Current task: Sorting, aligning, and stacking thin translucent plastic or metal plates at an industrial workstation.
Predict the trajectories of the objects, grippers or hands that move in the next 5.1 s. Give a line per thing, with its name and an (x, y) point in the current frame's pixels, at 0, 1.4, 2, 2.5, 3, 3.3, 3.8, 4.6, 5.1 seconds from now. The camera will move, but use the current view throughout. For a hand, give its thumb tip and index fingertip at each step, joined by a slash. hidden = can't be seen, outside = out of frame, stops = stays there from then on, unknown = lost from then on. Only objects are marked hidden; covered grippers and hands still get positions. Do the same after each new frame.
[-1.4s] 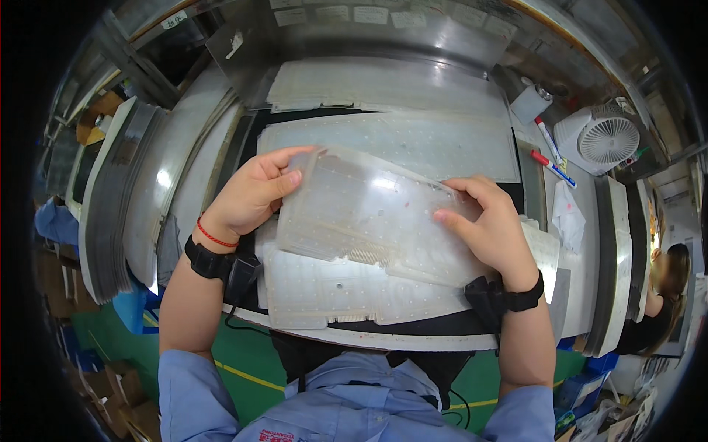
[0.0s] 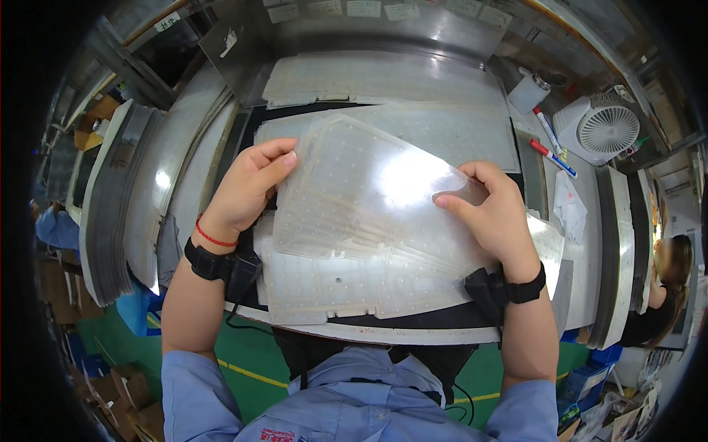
bunch of translucent plastic sheets: (378, 199) (159, 157) stops
translucent plastic sheet: hidden (368, 214) (381, 187) (377, 140) (376, 137) (376, 137) hidden hidden hidden
stack of translucent circuit sheets: (404, 128) (404, 128) (404, 128) (404, 128) (404, 128) (404, 128) (379, 132) (384, 130) (380, 125)
left hand: (295, 158)/(311, 148) (147, 216)/(147, 198) (277, 135)/(286, 135) (256, 132)/(260, 130) (252, 128)/(254, 115) (282, 169)/(258, 120) (287, 186)/(262, 118) (263, 132)/(266, 115) (255, 130)/(260, 114)
right hand: (439, 204)/(458, 181) (430, 212)/(442, 195) (452, 184)/(468, 160) (426, 242)/(433, 211) (419, 244)/(432, 214) (419, 244)/(429, 217) stops

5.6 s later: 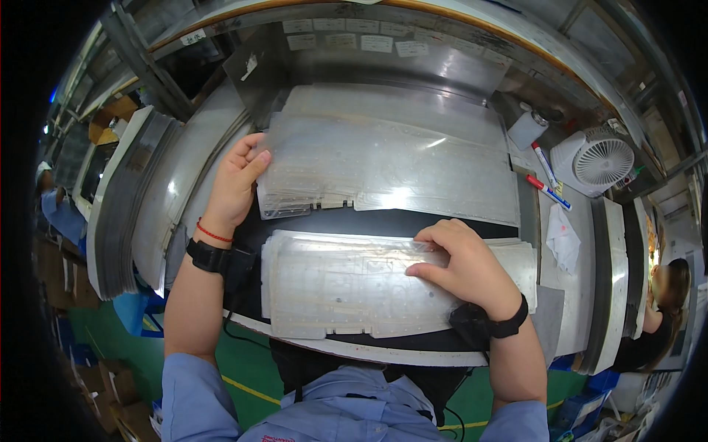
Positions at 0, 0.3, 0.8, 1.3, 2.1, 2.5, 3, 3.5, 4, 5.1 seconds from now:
stack of translucent circuit sheets: (385, 166) (386, 166) (383, 150) (412, 169) (377, 177) (375, 181) (376, 182) (381, 176) (378, 179) (401, 224)
left hand: (265, 155)/(270, 138) (261, 155)/(264, 139) (257, 148)/(264, 138) (271, 163)/(284, 137) (263, 156)/(279, 139) (263, 158)/(277, 146) (263, 154)/(278, 148) (274, 174)/(286, 142) (269, 167)/(282, 138) (279, 157)/(291, 149)
right hand: (414, 271)/(422, 246) (413, 272)/(422, 240) (407, 266)/(427, 213) (499, 206)/(476, 185) (479, 214)/(480, 188) (479, 215)/(479, 188) (483, 214)/(483, 188) (493, 220)/(493, 188) (483, 222)/(489, 187) (460, 228)/(476, 196)

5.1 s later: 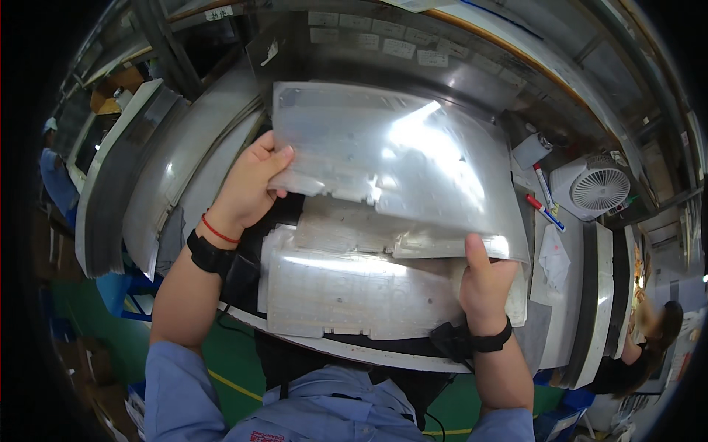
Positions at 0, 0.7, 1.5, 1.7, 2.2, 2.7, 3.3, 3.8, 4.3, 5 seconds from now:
stack of translucent circuit sheets: (404, 230) (444, 211) (401, 196) (403, 191) (407, 183) (404, 172) (398, 172) (395, 180) (393, 180) (387, 170)
thin batch of translucent circuit sheets: (393, 155) (386, 171) stops
left hand: (291, 150)/(304, 143) (294, 155)/(288, 127) (286, 161)/(305, 141) (284, 154)/(305, 139) (288, 154)/(301, 136) (278, 152)/(289, 135) (279, 149)/(289, 134) (297, 163)/(305, 143) (292, 161)/(301, 142) (278, 148)/(283, 133)
right hand: (465, 238)/(481, 210) (501, 248)/(517, 208) (507, 234)/(504, 204) (495, 231)/(505, 203) (497, 230)/(506, 205) (495, 222)/(498, 201) (492, 220)/(491, 201) (479, 222)/(478, 205) (480, 221)/(477, 204) (521, 212)/(527, 199)

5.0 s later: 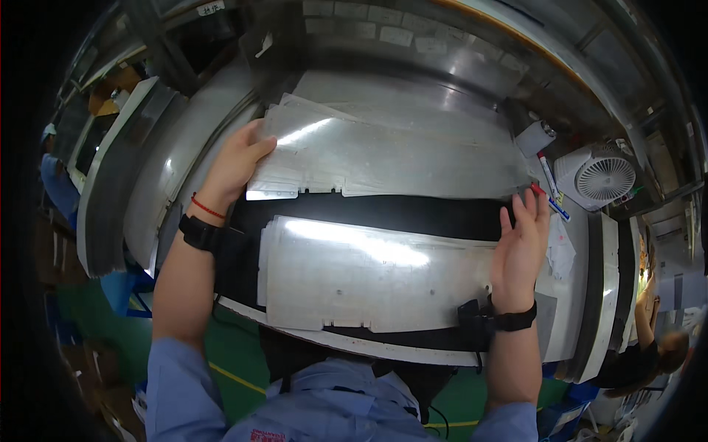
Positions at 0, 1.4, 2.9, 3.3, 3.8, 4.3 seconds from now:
stack of translucent circuit sheets: (387, 158) (375, 269) hidden hidden hidden hidden
left hand: (275, 138)/(280, 124) (281, 136)/(288, 126) (308, 171)/(324, 155) stops
right hand: (525, 201)/(531, 188) (410, 292)/(423, 225) (438, 237)/(455, 212) (436, 239)/(456, 211) (441, 234)/(461, 205) (441, 234)/(459, 218)

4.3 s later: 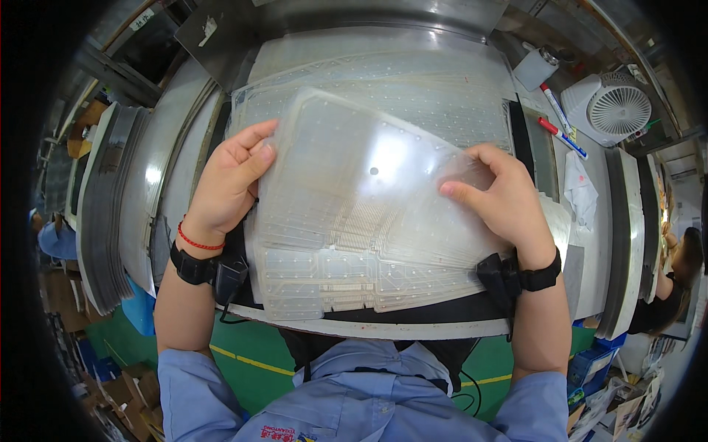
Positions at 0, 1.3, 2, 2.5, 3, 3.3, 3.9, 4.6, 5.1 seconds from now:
bunch of translucent plastic sheets: (382, 182) (308, 155) (159, 156) stops
few translucent plastic sheets: hidden hidden (376, 216) (379, 210) (382, 200) (379, 195) (375, 140) (381, 113) (381, 113)
left hand: (271, 147)/(288, 124) (139, 187)/(146, 184) (104, 264)/(101, 261) (276, 151)/(303, 127) (278, 147)/(299, 133) (273, 148)/(293, 138) (248, 124)/(257, 124) (268, 140)/(291, 126) (275, 146)/(289, 127)
right hand: (444, 190)/(463, 168) (494, 157)/(525, 123) (428, 208)/(440, 177) (435, 201)/(452, 172) (441, 193)/(456, 175) (442, 191)/(458, 172) (468, 162)/(491, 128) (448, 190)/(463, 176) (442, 190)/(456, 166)

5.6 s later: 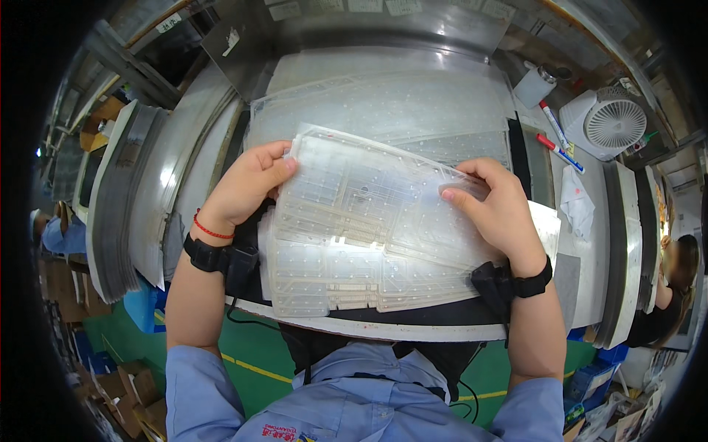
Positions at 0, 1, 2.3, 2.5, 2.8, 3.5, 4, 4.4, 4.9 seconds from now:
bunch of translucent plastic sheets: (385, 199) (171, 163) (177, 163) (177, 163) (177, 163) (177, 163) (177, 163) (177, 163) hidden
bunch of translucent plastic sheets: hidden (388, 243) (389, 211) (388, 208) (388, 203) (390, 197) (391, 187) (391, 198) (315, 153)
left hand: (296, 159)/(308, 156) (119, 257)/(122, 249) (303, 146)/(328, 136) (311, 155)/(330, 142) (310, 149)/(325, 143) (301, 149)/(322, 136) (303, 149)/(322, 141) (305, 141)/(322, 135) (153, 199)/(159, 187)
right hand: (446, 196)/(458, 177) (417, 247)/(432, 211) (439, 217)/(456, 179) (445, 206)/(457, 181) (450, 198)/(460, 179) (452, 190)/(464, 167) (447, 198)/(471, 181) (440, 205)/(456, 172) (464, 185)/(482, 146)

